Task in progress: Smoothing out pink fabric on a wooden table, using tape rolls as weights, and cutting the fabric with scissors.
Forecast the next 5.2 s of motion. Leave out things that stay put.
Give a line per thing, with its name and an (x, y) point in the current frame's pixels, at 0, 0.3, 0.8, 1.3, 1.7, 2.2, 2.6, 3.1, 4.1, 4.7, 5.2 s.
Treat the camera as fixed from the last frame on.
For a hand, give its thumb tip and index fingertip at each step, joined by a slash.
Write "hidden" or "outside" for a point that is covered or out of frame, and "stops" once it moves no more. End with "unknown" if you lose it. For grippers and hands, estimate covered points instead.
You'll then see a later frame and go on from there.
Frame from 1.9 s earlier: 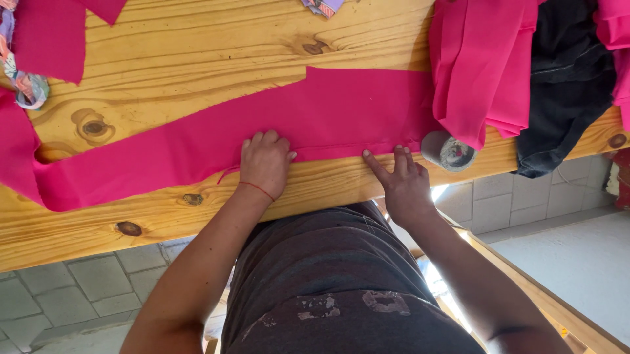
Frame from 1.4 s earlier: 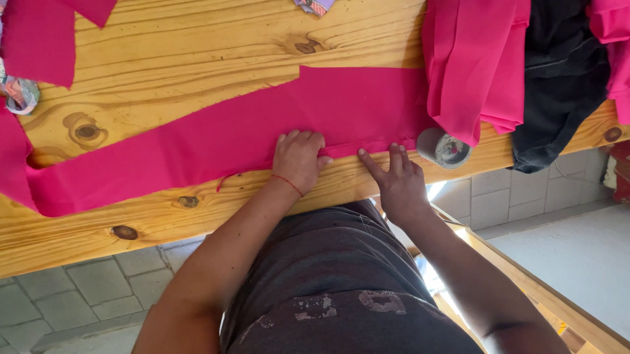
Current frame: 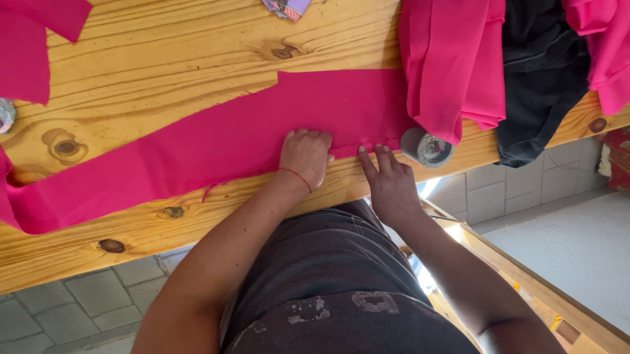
left hand: (330, 156)/(324, 148) (329, 156)/(324, 150) (307, 163)/(303, 160) (302, 162)/(300, 161) (289, 165)/(288, 161) (275, 164)/(270, 160) (276, 162)/(267, 158) (272, 163)/(265, 159) (271, 164)/(264, 159) stops
right hand: (380, 185)/(362, 150) (378, 183)/(354, 150) (377, 182)/(351, 151) (376, 182)/(351, 152) (376, 183)/(350, 151) (377, 182)/(352, 151) (377, 184)/(351, 151) (379, 186)/(350, 152) (378, 189)/(345, 154) stops

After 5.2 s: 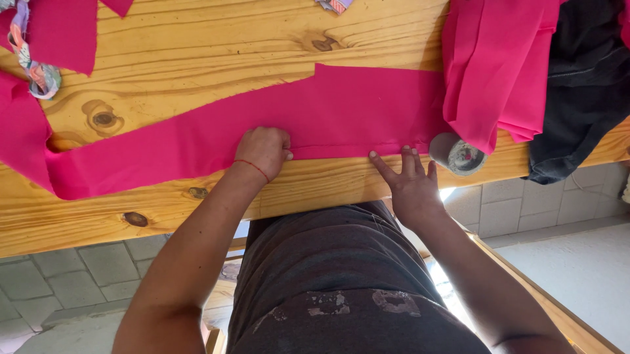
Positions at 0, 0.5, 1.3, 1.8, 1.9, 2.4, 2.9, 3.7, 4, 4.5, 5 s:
left hand: (290, 155)/(288, 151) (287, 157)/(283, 151) (286, 161)/(293, 143) (292, 164)/(310, 160) (292, 163)/(316, 160) (292, 164)/(313, 159) (297, 169)/(302, 164) (299, 178)/(308, 157) (299, 178)/(308, 156) (304, 177)/(317, 156) (309, 175)/(328, 157)

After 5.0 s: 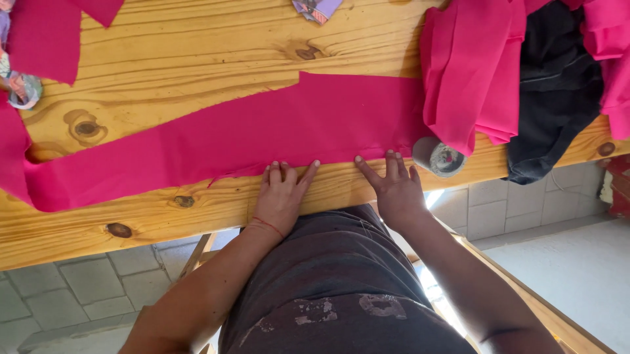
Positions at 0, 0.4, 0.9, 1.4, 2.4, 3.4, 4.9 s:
gray cylindrical weight with dark center: hidden hidden hidden outside (351, 135) (341, 162) (368, 161)
left hand: (296, 182)/(314, 163) (295, 180)/(317, 162) (296, 180)/(317, 162) (297, 179)/(317, 161) (300, 180)/(316, 163) (295, 183)/(308, 162) (283, 200)/(289, 172)
right hand: (385, 193)/(357, 158) (384, 189)/(357, 157) (387, 191)/(359, 157) (392, 184)/(374, 149) (361, 151)/(341, 110) (347, 194)/(330, 146) (510, 50)/(520, 33)

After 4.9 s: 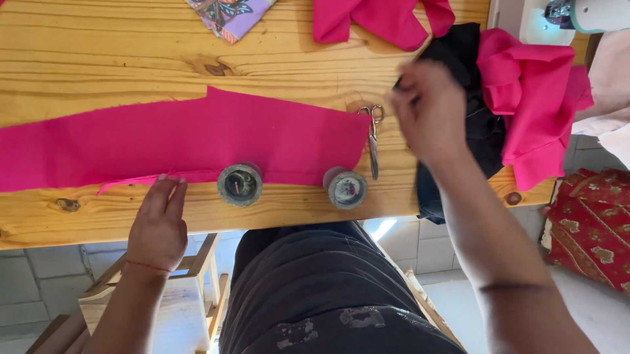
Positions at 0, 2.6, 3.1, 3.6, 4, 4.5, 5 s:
scissors with black and red handles: hidden outside outside outside (323, 109) (296, 97) (293, 122)
right hand: (395, 93)/(401, 79) outside outside outside (351, 113)/(345, 94) (330, 100)/(317, 80) (344, 222)/(307, 186)

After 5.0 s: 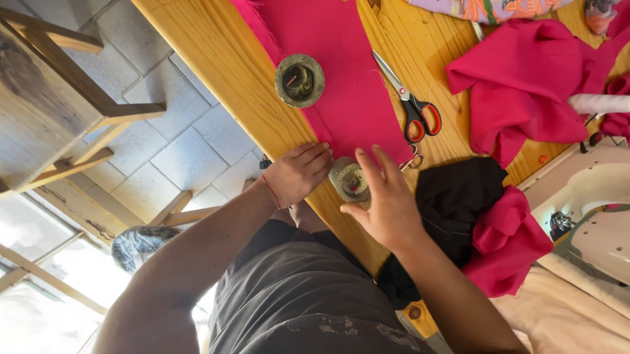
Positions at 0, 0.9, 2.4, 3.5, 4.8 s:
gray cylindrical weight with pale center: (350, 180) (253, 13) (269, 50) hidden hidden
scissors with black and red handles: (408, 99) hidden (404, 95) (372, 213) (374, 213)
right hand: (342, 205)/(362, 150) (259, 48)/outside (419, 124)/(429, 107) (380, 245)/(379, 245) (371, 245)/(374, 242)

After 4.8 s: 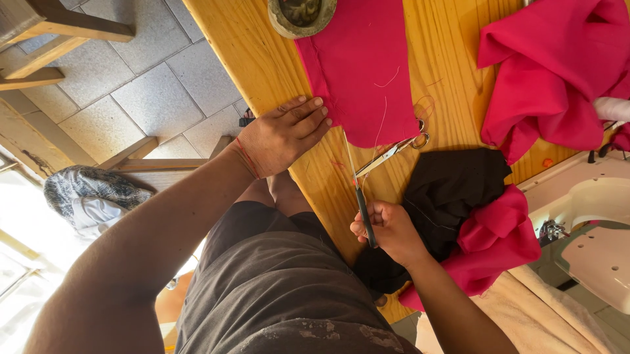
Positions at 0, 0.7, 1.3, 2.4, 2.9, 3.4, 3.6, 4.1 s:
scissors with black and red handles: (359, 192) (355, 176) (356, 174) (356, 168) (355, 168) stops
right hand: (351, 227)/(355, 223) (350, 206)/(354, 206) (350, 203)/(356, 205) (348, 197)/(355, 198) (345, 196)/(353, 198) stops

